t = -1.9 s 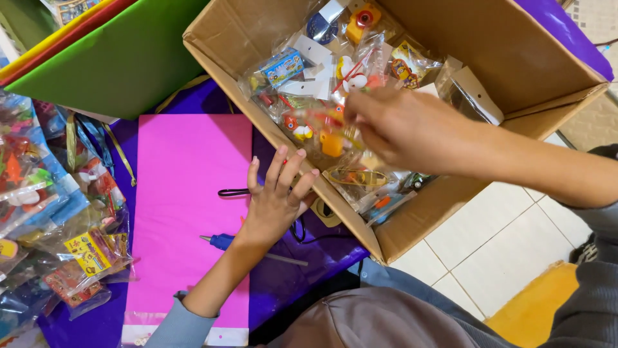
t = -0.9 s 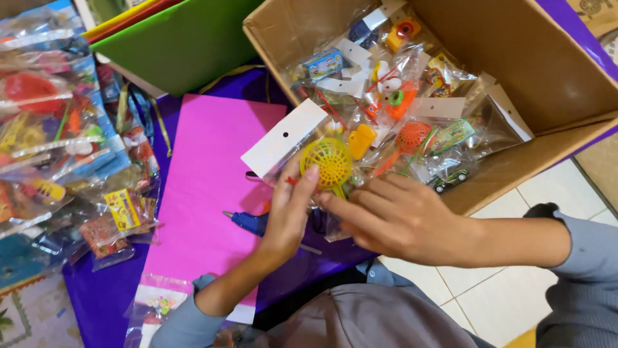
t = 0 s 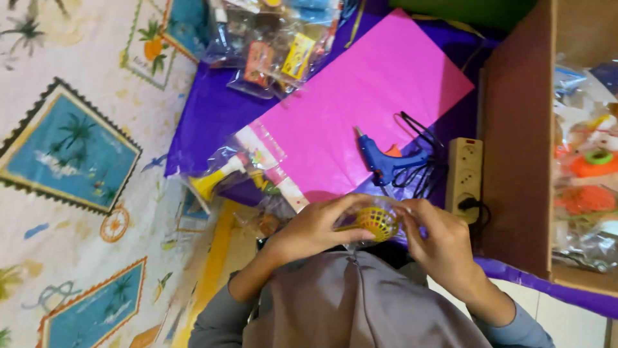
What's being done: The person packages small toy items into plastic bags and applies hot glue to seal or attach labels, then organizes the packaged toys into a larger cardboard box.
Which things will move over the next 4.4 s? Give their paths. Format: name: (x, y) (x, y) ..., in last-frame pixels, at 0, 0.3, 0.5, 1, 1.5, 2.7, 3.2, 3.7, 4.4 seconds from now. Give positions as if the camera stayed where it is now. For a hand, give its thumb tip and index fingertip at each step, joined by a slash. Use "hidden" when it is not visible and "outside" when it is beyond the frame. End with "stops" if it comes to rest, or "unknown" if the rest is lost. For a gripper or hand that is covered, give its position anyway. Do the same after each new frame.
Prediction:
bagged yellow mesh scoop toy: (375, 222) (373, 214) (383, 213) outside (580, 173) stops
bagged blue mesh scoop toy: (606, 75) (606, 75) (606, 75) (606, 75) (606, 75) outside outside (544, 124) (267, 102)
bagged orange toy with green ring: (594, 160) (594, 160) (594, 160) (594, 160) (579, 160) outside stops
left hand: (366, 237)/(368, 201) (354, 229)/(354, 198) (362, 231)/(366, 199) (446, 209)/(479, 142) (503, 197)/(553, 154) (502, 190)/(555, 156) (540, 176)/(588, 124) (482, 118)/(499, 95) (232, 137)/(246, 124)
right hand: (404, 215)/(402, 206) (396, 191)/(394, 191) (383, 222)/(401, 189) outside (578, 165)/(594, 129) (609, 115)/outside outside (527, 167)/(577, 71) (330, 45)/(321, 22)

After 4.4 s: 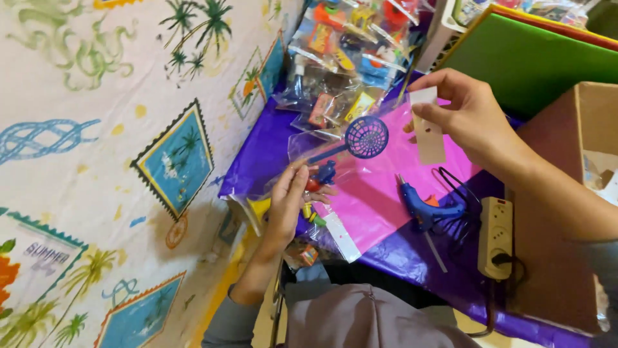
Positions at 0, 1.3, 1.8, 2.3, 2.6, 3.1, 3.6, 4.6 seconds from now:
bagged blue mesh scoop toy: (348, 148) (574, 243) (589, 254) (609, 258) (594, 261) (572, 264) (579, 267) (609, 182)
bagged orange toy with green ring: outside outside outside outside outside outside outside (581, 238)
left hand: (302, 172)/(313, 162) (502, 230)/(508, 209) (534, 207)/(539, 201) (554, 209)/(559, 203) (543, 214)/(548, 206) (528, 216)/(533, 210) (530, 224)/(537, 216) (527, 151)/(528, 147)
right hand: (418, 111)/(413, 92) (592, 213)/(573, 184) (593, 248)/outside outside outside (606, 256)/outside outside (567, 230)/(596, 176)

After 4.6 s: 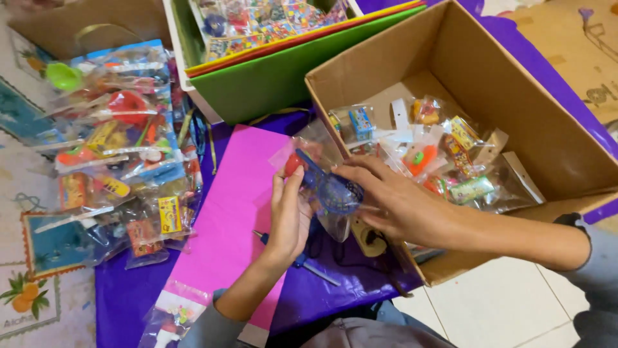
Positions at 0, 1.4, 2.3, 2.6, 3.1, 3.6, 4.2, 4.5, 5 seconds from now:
bagged orange mesh scoop toy: (434, 187) hidden (435, 197) (439, 187) (385, 206) (240, 265) (146, 340) (140, 308) (193, 306)
left hand: (298, 173)/(302, 163) (278, 212)/(278, 197) (411, 204)/(409, 193) (411, 205)/(415, 189) (390, 267)/(328, 179) (206, 311)/(204, 275) outside outside outside
right hand: (365, 214)/(337, 170) (335, 204)/(322, 202) (455, 197)/(438, 176) (474, 175)/(439, 157) (401, 176)/(377, 162) (196, 253)/(187, 231) (135, 328)/(128, 328) (138, 305)/(123, 312) (193, 302)/(169, 309)

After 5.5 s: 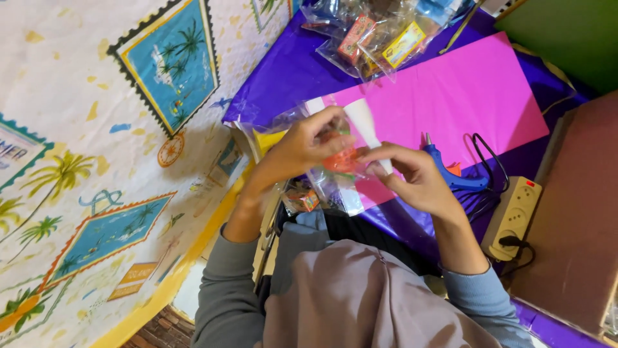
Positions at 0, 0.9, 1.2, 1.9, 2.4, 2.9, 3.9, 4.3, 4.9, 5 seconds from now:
bagged orange mesh scoop toy: (341, 157) (276, 141) (295, 148) (296, 149) (292, 143) (291, 146) (297, 150) (304, 172) stops
blue hot glue gun: (441, 171) (433, 170) (440, 171) (407, 164) (376, 161) stops
left hand: (349, 141)/(349, 124) (272, 110)/(270, 104) (291, 122)/(285, 109) (300, 119)/(288, 111) (296, 116)/(282, 101) (293, 117)/(283, 101) (305, 125)/(301, 111) (331, 155)/(324, 136) (334, 157)/(327, 144) (334, 157)/(326, 143)
right hand: (374, 168)/(359, 157) (450, 193)/(443, 162) (452, 195)/(448, 164) (405, 177)/(408, 162) (374, 168)/(382, 155) (375, 172)/(383, 155) stops

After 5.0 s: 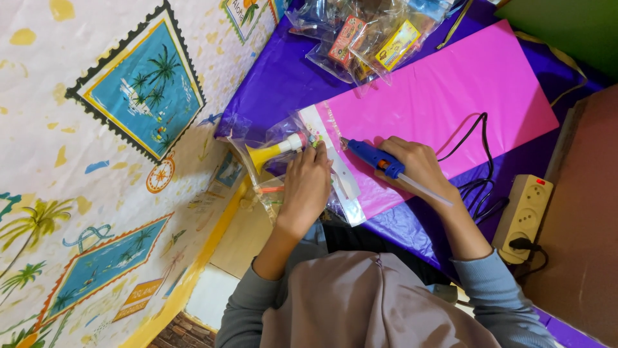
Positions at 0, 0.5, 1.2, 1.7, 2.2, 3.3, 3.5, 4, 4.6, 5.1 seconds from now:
bagged orange mesh scoop toy: (302, 181) (303, 181) (303, 180) (304, 179) (304, 179) (310, 170) stops
blue hot glue gun: (375, 158) (375, 161) (375, 160) (375, 159) (376, 159) (383, 150) (377, 144) (366, 144) stops
left hand: (331, 160)/(323, 146) (330, 161)/(321, 146) (330, 159)/(322, 144) (331, 158)/(321, 143) (331, 158)/(322, 143) (339, 149)/(336, 136) (338, 145)/(337, 131) (333, 144)/(335, 136) (337, 138)/(336, 138) (338, 154)/(339, 148)
right hand: (375, 176)/(380, 155) (375, 176)/(381, 158) (377, 174)/(387, 162) (378, 176)/(386, 161) (379, 178)/(387, 160) (360, 169)/(367, 161) (359, 164)/(365, 158) stops

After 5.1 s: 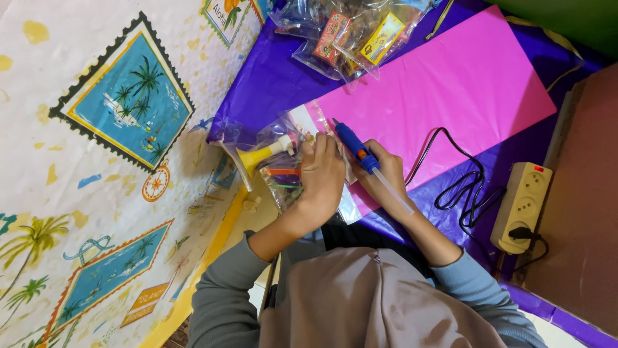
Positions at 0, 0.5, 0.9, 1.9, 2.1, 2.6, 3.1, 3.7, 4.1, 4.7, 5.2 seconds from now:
bagged orange mesh scoop toy: (305, 172) (303, 169) (302, 167) (300, 165) (299, 165) (299, 165) (300, 163) (297, 168) (295, 166) (294, 155) (294, 153)
blue hot glue gun: (356, 147) (365, 142) (366, 141) (369, 141) (370, 139) (371, 140) (375, 138) (392, 153) (388, 158) (394, 158) (368, 163)
left hand: (332, 158)/(332, 152) (324, 157)/(329, 148) (319, 156)/(327, 150) (327, 150)/(328, 145) (330, 154)/(326, 147) (324, 145)/(329, 137) (325, 146)/(329, 142) (353, 173)/(336, 142) (338, 187)/(333, 146) (328, 151)/(324, 149) (332, 140)/(325, 149)
right hand: (351, 165)/(358, 159) (355, 160)/(360, 154) (353, 159)/(360, 154) (357, 154)/(363, 154) (359, 153)/(364, 152) (361, 153)/(364, 161) (362, 150)/(362, 165) (379, 167)/(376, 177) (376, 171)/(373, 183) (376, 166)/(384, 188) (364, 180)/(369, 173)

